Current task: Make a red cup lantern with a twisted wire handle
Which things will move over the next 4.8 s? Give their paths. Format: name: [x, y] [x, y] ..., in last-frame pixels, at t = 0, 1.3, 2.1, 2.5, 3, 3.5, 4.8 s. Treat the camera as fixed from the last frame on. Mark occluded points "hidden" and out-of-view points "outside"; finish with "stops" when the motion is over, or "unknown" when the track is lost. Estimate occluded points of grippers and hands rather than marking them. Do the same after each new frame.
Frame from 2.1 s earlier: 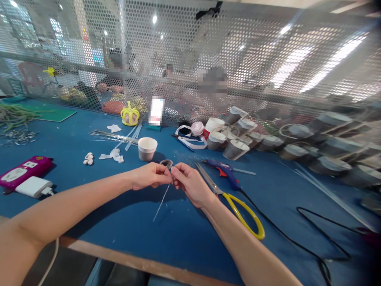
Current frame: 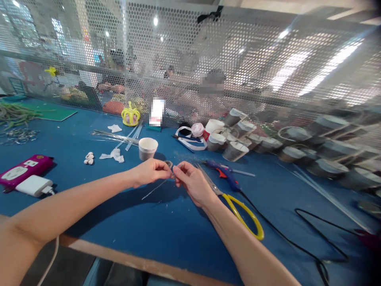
thin silver wire: [161, 184] [164, 188] stops

